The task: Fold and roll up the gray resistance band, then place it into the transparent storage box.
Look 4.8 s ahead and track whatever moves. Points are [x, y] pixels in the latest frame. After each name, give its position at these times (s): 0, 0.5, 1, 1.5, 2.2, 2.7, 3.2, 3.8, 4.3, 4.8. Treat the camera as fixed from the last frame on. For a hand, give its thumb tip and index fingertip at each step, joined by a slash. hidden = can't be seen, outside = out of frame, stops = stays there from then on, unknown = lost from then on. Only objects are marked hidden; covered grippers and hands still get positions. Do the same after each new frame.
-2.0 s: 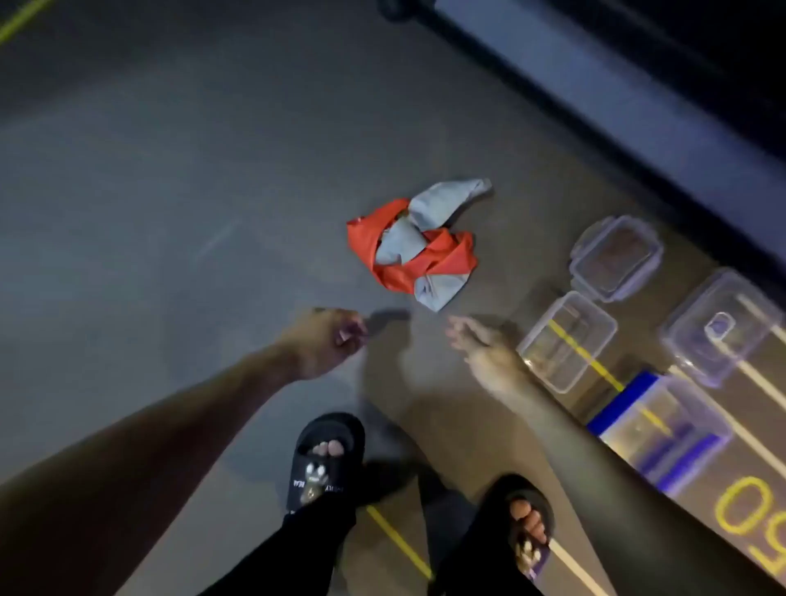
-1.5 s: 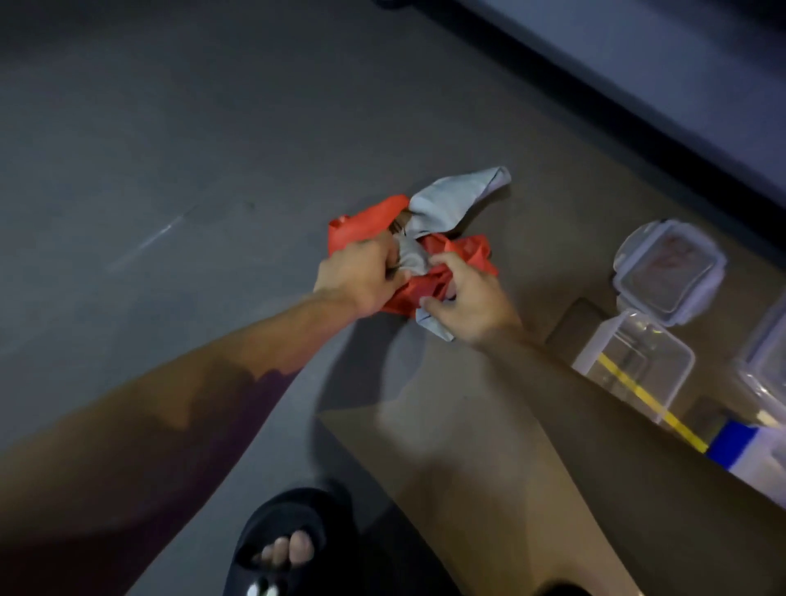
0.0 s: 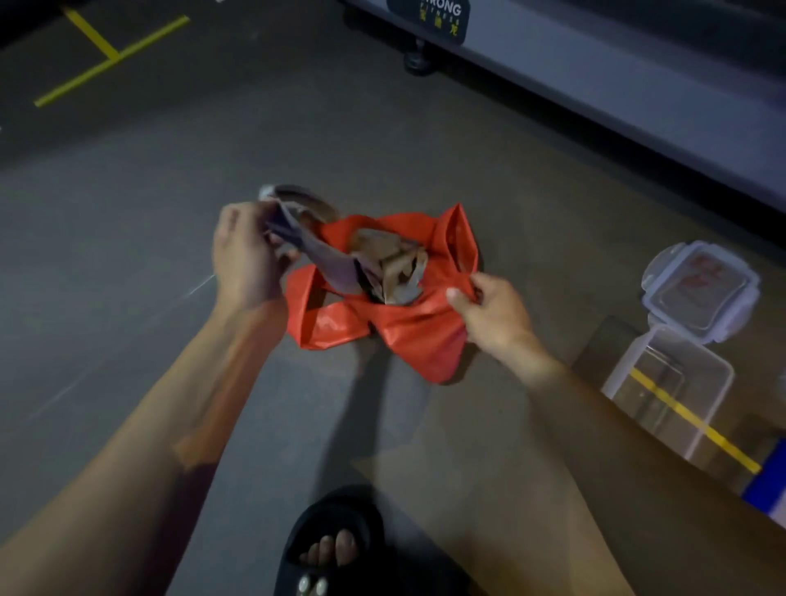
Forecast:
gray resistance band: [350, 256] [307, 218] [379, 220] [403, 238] [487, 266] [444, 303] [453, 294] [508, 218] [478, 215] [443, 212]
red resistance band: [393, 301] [368, 287] [362, 317] [372, 334] [369, 330] [363, 327] [351, 321] [294, 322] [256, 332] [240, 335]
left hand: [280, 204]/[268, 213] [228, 137]/[222, 160] [332, 227]/[345, 199] [394, 290]/[383, 286] [257, 347]/[260, 335] [424, 372]/[400, 325] [334, 352]/[338, 333] [305, 343]/[294, 298] [282, 308]/[262, 271] [403, 293]/[415, 298]
right hand: [447, 292]/[449, 299] [393, 266]/[392, 223] [396, 242]/[392, 265] [412, 202]/[414, 220] [550, 173]/[551, 183] [480, 319]/[485, 298] [483, 296]/[502, 288] [592, 185]/[564, 169] unknown

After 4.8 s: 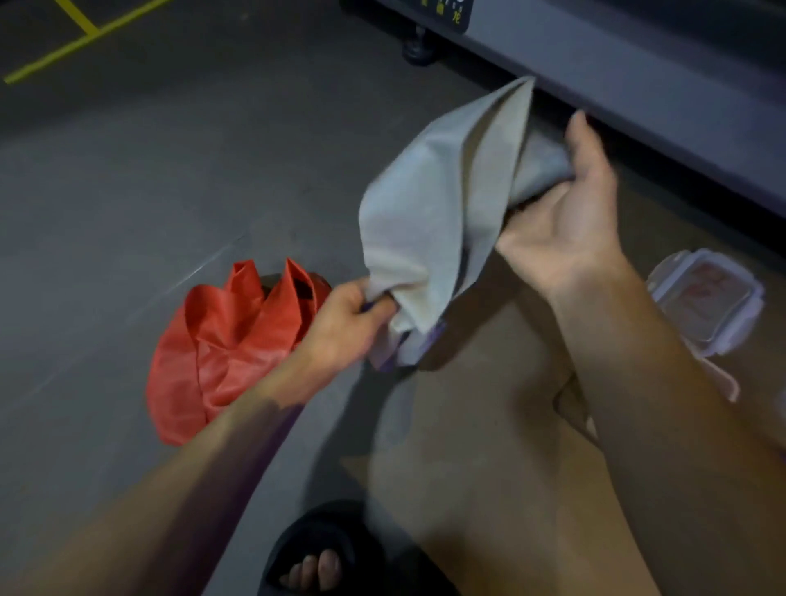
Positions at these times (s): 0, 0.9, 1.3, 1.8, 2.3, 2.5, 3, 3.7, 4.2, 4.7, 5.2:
gray resistance band: [442, 215] [453, 263] [406, 319] [427, 273] [475, 263] [491, 229] hidden hidden hidden hidden hidden
left hand: [396, 299]/[409, 305] [383, 239]/[413, 273] [397, 192]/[396, 167] [449, 312]/[440, 317] [473, 178]/[472, 179] [513, 41]/[520, 80] unknown
right hand: [558, 115]/[498, 134] [463, 178]/[429, 208] [434, 337]/[430, 339] [505, 202]/[485, 206] [537, 239]/[543, 251] [685, 111]/[740, 87] unknown

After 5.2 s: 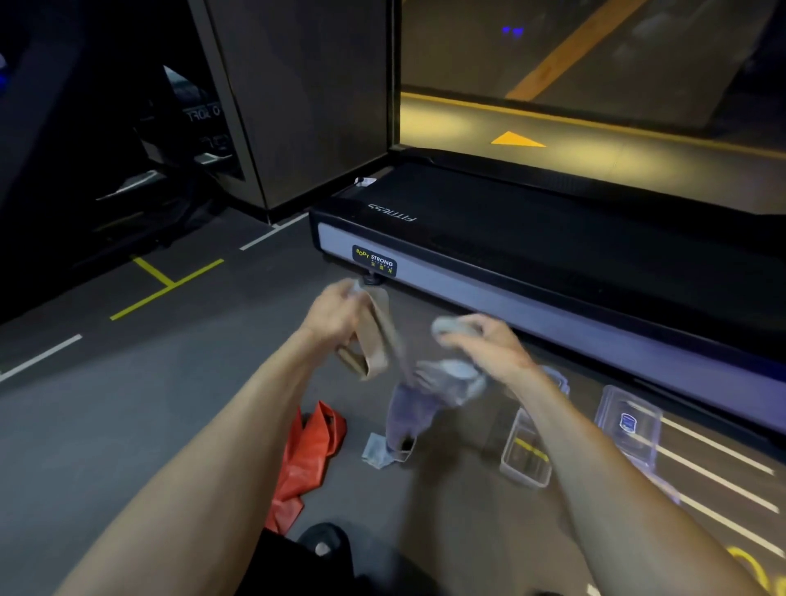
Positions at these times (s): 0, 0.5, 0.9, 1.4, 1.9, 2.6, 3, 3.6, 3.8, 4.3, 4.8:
gray resistance band: [411, 387] [360, 442] [354, 429] [418, 355] [422, 395] [408, 397] [422, 411] [435, 438] [433, 415] [437, 418] [423, 412]
left hand: [373, 293]/[370, 305] [267, 216]/[262, 222] [349, 299]/[358, 266] [396, 279]/[395, 238] [432, 341]/[449, 321] [415, 314]/[414, 334] [450, 367]/[429, 367] [451, 349]/[459, 323] [455, 319]/[458, 309] [471, 330]/[461, 312] [454, 308]/[452, 301]
right hand: [437, 337]/[447, 332] [494, 444]/[507, 451] [460, 333]/[443, 348] [459, 273]/[446, 280] [442, 328]/[444, 329] [496, 344]/[493, 336] [536, 332]/[525, 328] [463, 318]/[462, 313] [474, 303]/[469, 294] [463, 302]/[467, 310] [465, 303]/[456, 292]

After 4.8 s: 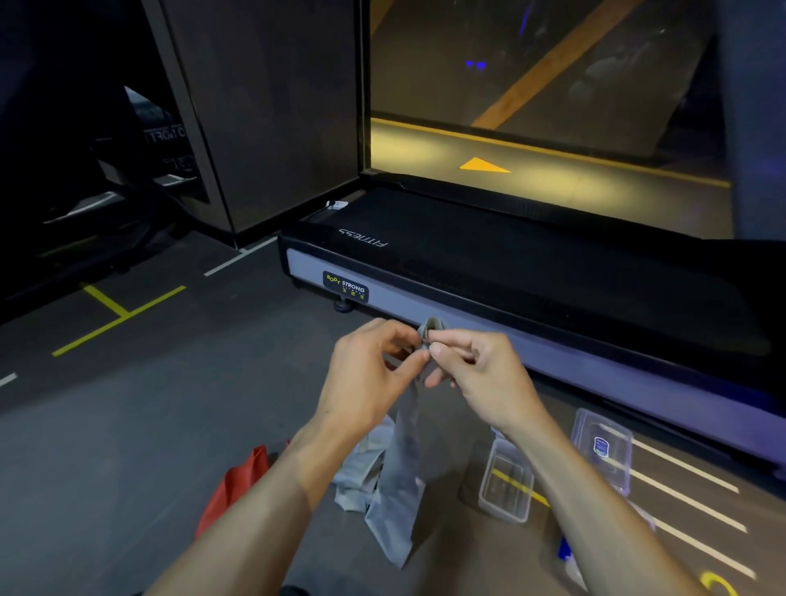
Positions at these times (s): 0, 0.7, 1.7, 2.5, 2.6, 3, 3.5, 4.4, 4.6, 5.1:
gray resistance band: [393, 467] [398, 488] [388, 441] [401, 436] [398, 435] [400, 435] [394, 437] [404, 431] [388, 435] [382, 444]
left hand: [424, 351]/[421, 344] [404, 344]/[417, 359] [355, 298]/[360, 318] [412, 362]/[416, 359] [401, 355]/[409, 357] [407, 348]/[411, 376] [396, 325]/[407, 337] [401, 335]/[411, 338] [400, 352]/[398, 345] [382, 320]/[386, 343]
right hand: [435, 345]/[425, 333] [442, 348]/[429, 353] [423, 329]/[417, 360] [417, 357]/[419, 351] [422, 364]/[420, 352] [438, 351]/[432, 347] [436, 341]/[428, 350] [433, 351]/[431, 338] [449, 337]/[443, 347] [431, 360]/[427, 345]

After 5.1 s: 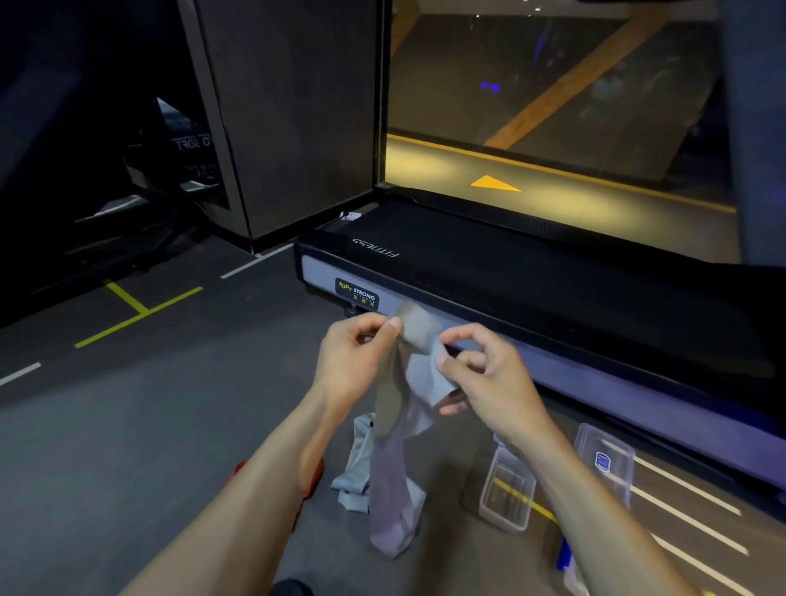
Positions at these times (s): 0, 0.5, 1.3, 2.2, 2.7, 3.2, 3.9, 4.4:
gray resistance band: [393, 433] [390, 439] [399, 472] [410, 469] [426, 466] [427, 466] [426, 453] [422, 464]
left hand: [397, 320]/[400, 340] [411, 320]/[414, 342] [438, 351]/[442, 363] [444, 350]/[456, 349] [444, 350]/[456, 357] [451, 352]/[458, 358] [441, 343]/[441, 349] [452, 350]/[450, 359]
right hand: [441, 357]/[438, 344] [456, 343]/[437, 340] [453, 346]/[450, 349] [459, 338]/[463, 346] [464, 337]/[474, 347] [463, 337]/[474, 346] [475, 339]/[490, 323] [459, 348]/[457, 348]

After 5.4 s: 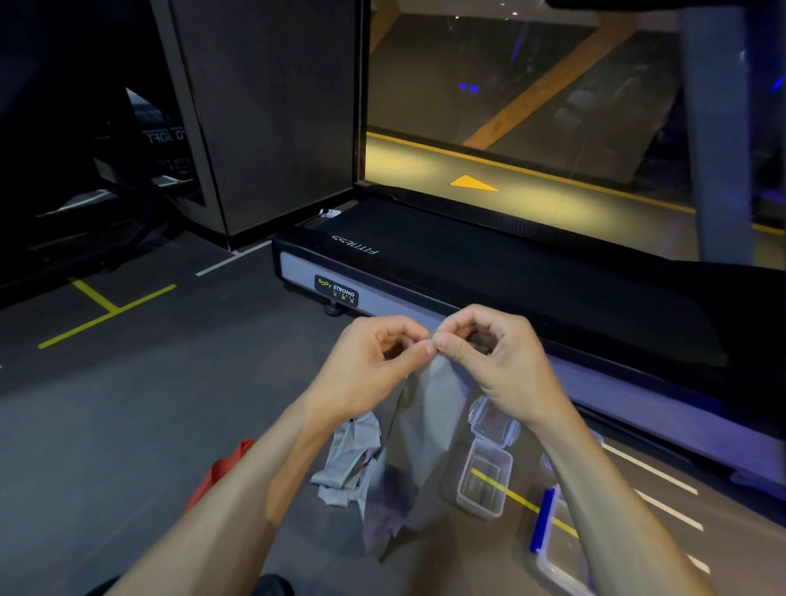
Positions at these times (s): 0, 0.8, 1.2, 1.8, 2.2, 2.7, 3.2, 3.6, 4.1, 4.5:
gray resistance band: [395, 455] [416, 438] [426, 429] [424, 422] [425, 429] [440, 432] [438, 459] [427, 453] [411, 455] [412, 456]
left hand: [433, 342]/[434, 345] [439, 381]/[437, 380] [445, 367]/[448, 380] [452, 368]/[448, 377] [452, 385]/[447, 390] [449, 402]/[432, 414] [457, 355]/[466, 334] [451, 345]/[457, 349] [449, 367]/[450, 377] [439, 366]/[470, 374]
right hand: [434, 339]/[437, 341] [470, 299]/[472, 306] [499, 296]/[502, 304] [519, 314]/[519, 324] [521, 309]/[522, 320] [533, 294]/[537, 304] [473, 339]/[478, 346] [464, 336]/[467, 344] [453, 350]/[431, 334] [432, 367]/[422, 349]

